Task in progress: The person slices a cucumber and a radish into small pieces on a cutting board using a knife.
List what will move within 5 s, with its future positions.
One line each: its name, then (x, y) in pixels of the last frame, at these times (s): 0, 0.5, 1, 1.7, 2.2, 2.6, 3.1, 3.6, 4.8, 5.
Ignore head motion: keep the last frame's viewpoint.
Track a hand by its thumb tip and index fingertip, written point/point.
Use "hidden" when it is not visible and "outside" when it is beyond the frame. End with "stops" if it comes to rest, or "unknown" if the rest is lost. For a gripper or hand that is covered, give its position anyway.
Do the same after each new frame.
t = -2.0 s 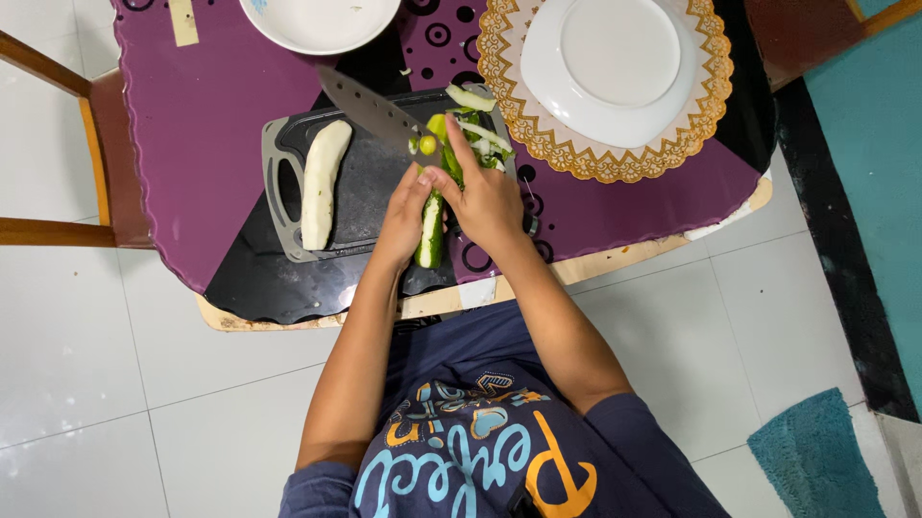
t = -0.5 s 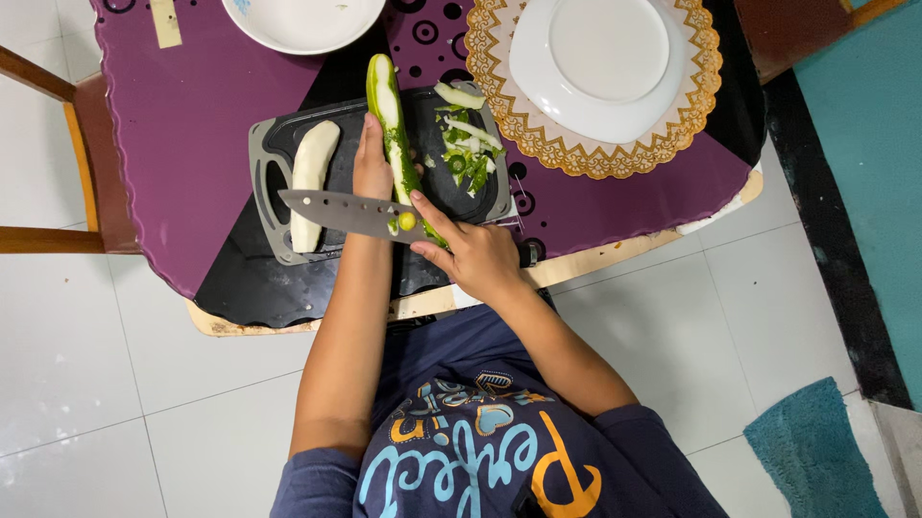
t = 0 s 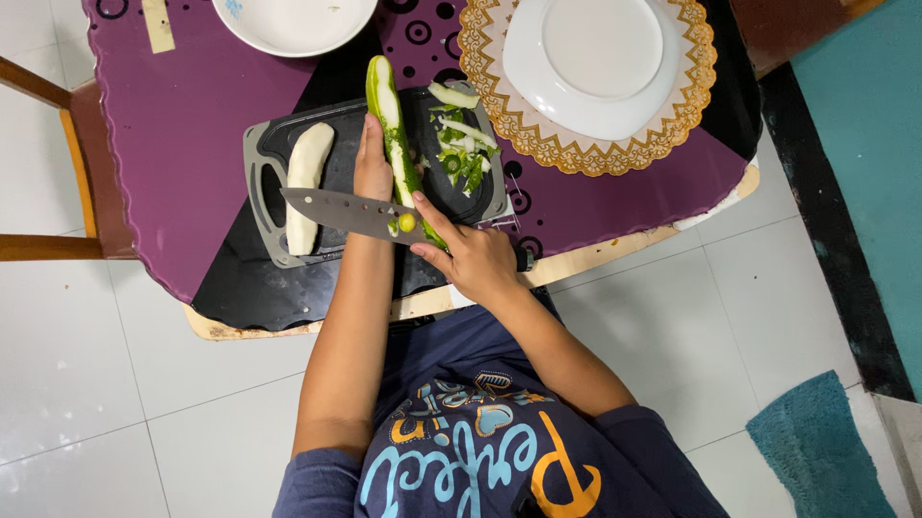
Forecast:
kitchen knife with black handle: (377, 217) (384, 216) (391, 207) (388, 200) (391, 194) (398, 195) (425, 176) (426, 165) (412, 152) (392, 156)
partly peeled green cucumber: (392, 137) (399, 139) (412, 137) (422, 137) (423, 132) (431, 134) (465, 126) (471, 119) (449, 130) (427, 130)
left hand: (367, 117)/(394, 112) (373, 118)/(399, 109) (386, 115)/(411, 113) (395, 116)/(434, 128) (398, 115)/(435, 134) (407, 115)/(441, 135) (439, 104)/(469, 129) (446, 100)/(476, 127) (430, 111)/(457, 118) (405, 109)/(431, 117)
right hand: (413, 250)/(418, 192) (418, 248)/(426, 193) (422, 245)/(436, 194) (420, 240)/(454, 177) (421, 237)/(451, 184) (427, 236)/(463, 173) (451, 221)/(487, 172) (453, 210)/(493, 157) (444, 192)/(472, 135) (425, 192)/(452, 126)

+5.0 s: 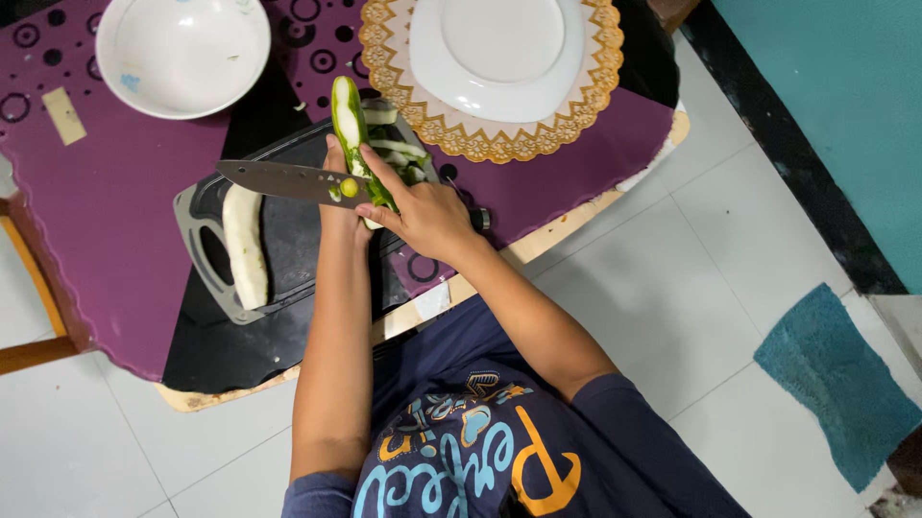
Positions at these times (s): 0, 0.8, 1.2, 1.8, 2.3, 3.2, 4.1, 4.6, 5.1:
kitchen knife with black handle: (320, 184) (317, 174) (318, 166) (312, 166) (298, 146) (294, 124) (329, 121) (334, 103) (335, 92)
partly peeled green cucumber: (354, 150) (358, 160) (360, 155) (356, 163) (352, 162) (362, 177) (321, 176) (317, 164) (310, 154)
left hand: (326, 135)/(355, 137) (330, 151)/(361, 149) (331, 143)/(359, 141) (329, 153)/(355, 142) (334, 157)/(352, 151) (333, 161)/(360, 154) (287, 159)/(332, 164) (290, 151)/(321, 152) (288, 147)/(312, 143)
right hand: (361, 210)/(370, 141) (359, 205)/(368, 144) (356, 197)/(365, 140) (349, 196)/(357, 132) (338, 177)/(347, 120) (329, 158)/(342, 103) (355, 132)/(362, 109) (361, 134)/(361, 97) (364, 132)/(363, 126)

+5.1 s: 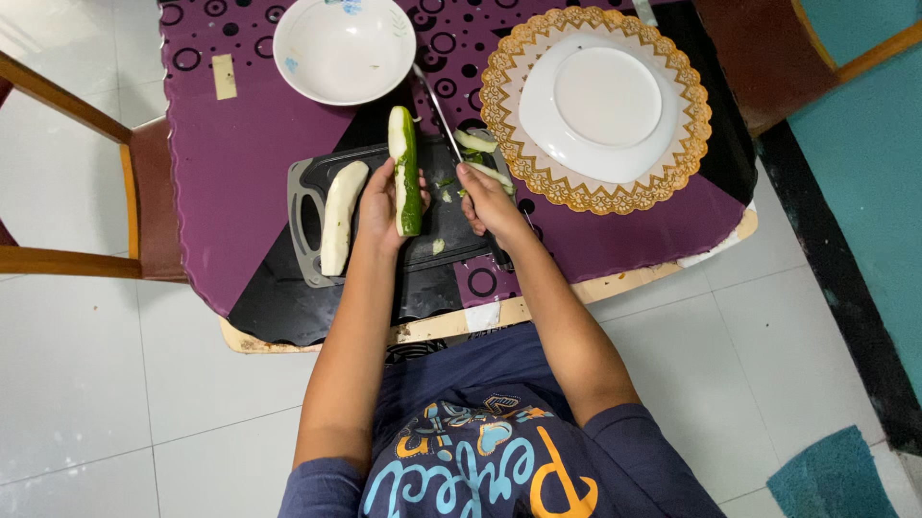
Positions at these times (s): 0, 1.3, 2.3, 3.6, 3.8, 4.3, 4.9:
kitchen knife with black handle: (447, 127) (389, 219) (388, 223) (388, 206) (387, 202) (399, 201) (397, 177)
partly peeled green cucumber: (405, 171) (400, 154) (405, 156) (410, 157) (414, 159) (420, 167) (424, 169)
left hand: (388, 161)/(409, 163) (374, 139)/(394, 133) (380, 143)/(396, 127) (388, 150)/(409, 142) (394, 150)/(413, 152) (399, 155)/(420, 158) (405, 157)/(424, 158)
right hand: (461, 166)/(457, 161) (423, 246)/(420, 200) (423, 249)/(423, 200) (423, 234)/(429, 178) (424, 231)/(425, 181) (431, 230)/(440, 174) (424, 210)/(430, 162)

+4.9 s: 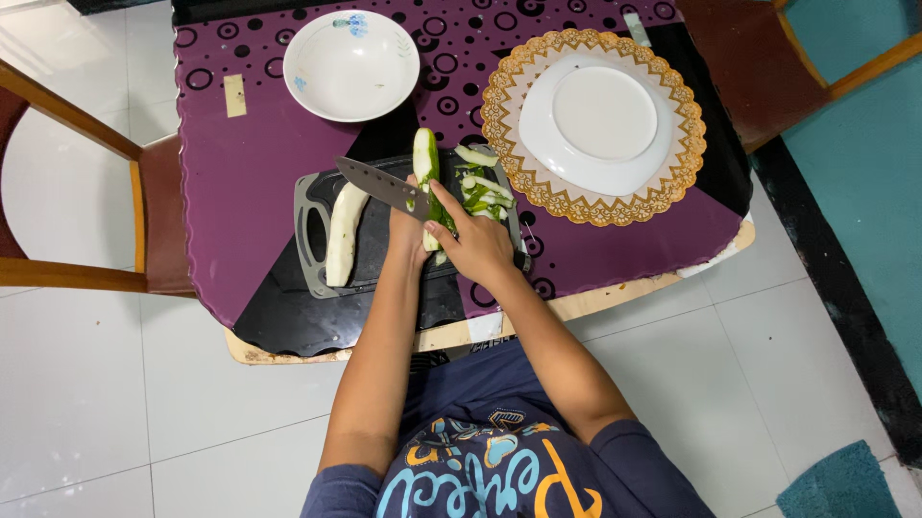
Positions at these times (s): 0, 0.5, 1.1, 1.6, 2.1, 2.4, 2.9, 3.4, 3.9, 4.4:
kitchen knife with black handle: (402, 196) (399, 182) (402, 158) (406, 137) (448, 150) (406, 187) (397, 232) (395, 227) (392, 215) (393, 199)
partly peeled green cucumber: (428, 189) (428, 189) (433, 199) (435, 202) (420, 201) (412, 191) (404, 183) (407, 178) (413, 180) (419, 186)
left hand: (410, 177)/(428, 178) (420, 186)/(428, 176) (420, 181)/(435, 175) (420, 182)/(438, 176) (403, 183)/(431, 179) (393, 177)/(420, 173) (372, 173)/(414, 190) (380, 169)/(414, 179) (393, 172)/(420, 167) (400, 175)/(424, 172)
right hand: (428, 227)/(434, 181) (424, 214)/(434, 170) (425, 193)/(445, 149) (426, 176)/(450, 138) (465, 149)/(442, 185) (433, 217)/(434, 183) (424, 259)/(426, 209) (422, 254)/(433, 207) (419, 242)/(432, 192) (418, 230)/(433, 181)

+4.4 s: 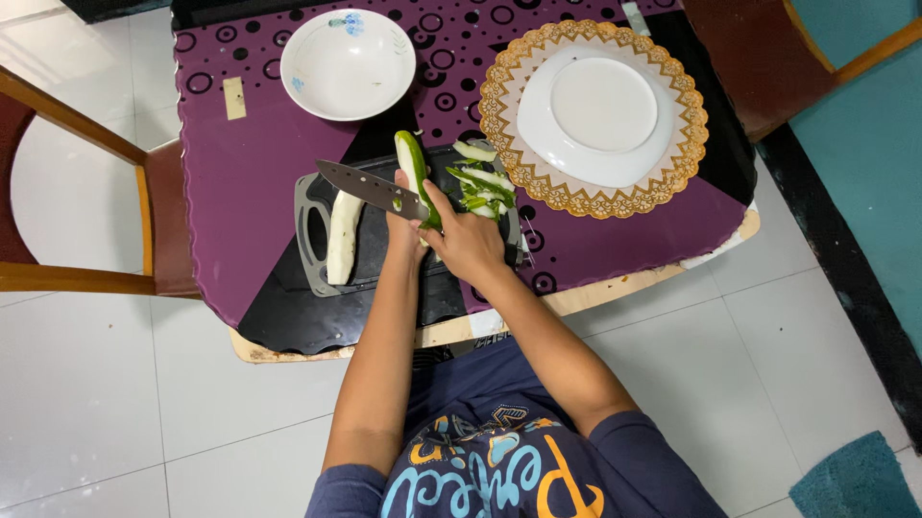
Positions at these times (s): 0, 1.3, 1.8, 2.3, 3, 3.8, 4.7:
kitchen knife with black handle: (390, 197) (404, 196) (404, 180) (407, 152) (425, 153) (400, 181) (402, 153)
partly peeled green cucumber: (416, 184) (430, 194) (431, 200) (440, 209) (418, 199) (418, 207) (430, 214)
left hand: (397, 174)/(421, 170) (412, 175)/(419, 159) (416, 187)/(431, 188) (427, 187)/(439, 173) (409, 174)/(415, 171) (399, 178)/(420, 179) (423, 185)/(440, 180)
right hand: (416, 228)/(429, 178) (432, 225)/(439, 179) (428, 214)/(439, 166) (433, 194)/(443, 147) (444, 169)/(441, 201) (426, 207)/(425, 166) (426, 185)/(435, 142)

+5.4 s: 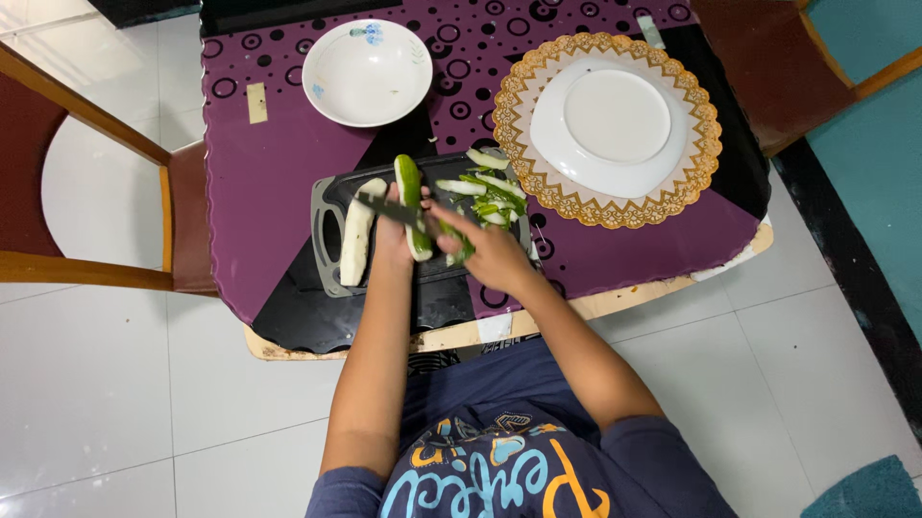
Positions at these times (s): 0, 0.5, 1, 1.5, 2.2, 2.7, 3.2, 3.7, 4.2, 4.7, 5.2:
kitchen knife with black handle: (409, 217) (411, 252) (421, 244) (427, 237) (429, 221) (426, 230) (426, 199) (425, 220) (429, 233) (431, 230) (431, 222)
partly peeled green cucumber: (412, 206) (415, 201) (420, 192) (429, 180) (432, 180) (429, 170) (444, 175) (432, 168) stops
left hand: (391, 182)/(417, 180) (390, 175)/(422, 192) (395, 168)/(422, 180) (403, 153)/(431, 167) (407, 151)/(436, 166) (401, 147)/(433, 164) (421, 150)/(448, 167) (408, 148)/(436, 164) (410, 149)/(436, 165) (407, 149)/(433, 162) (415, 151)/(441, 166)
right hand: (444, 241)/(434, 208) (439, 276)/(433, 230) (447, 270)/(446, 223) (454, 264)/(455, 216) (453, 249)/(459, 208) (452, 258)/(456, 205) (454, 231)/(461, 181) (451, 248)/(457, 193) (456, 255)/(460, 201) (456, 254)/(462, 203) (456, 248)/(463, 195)

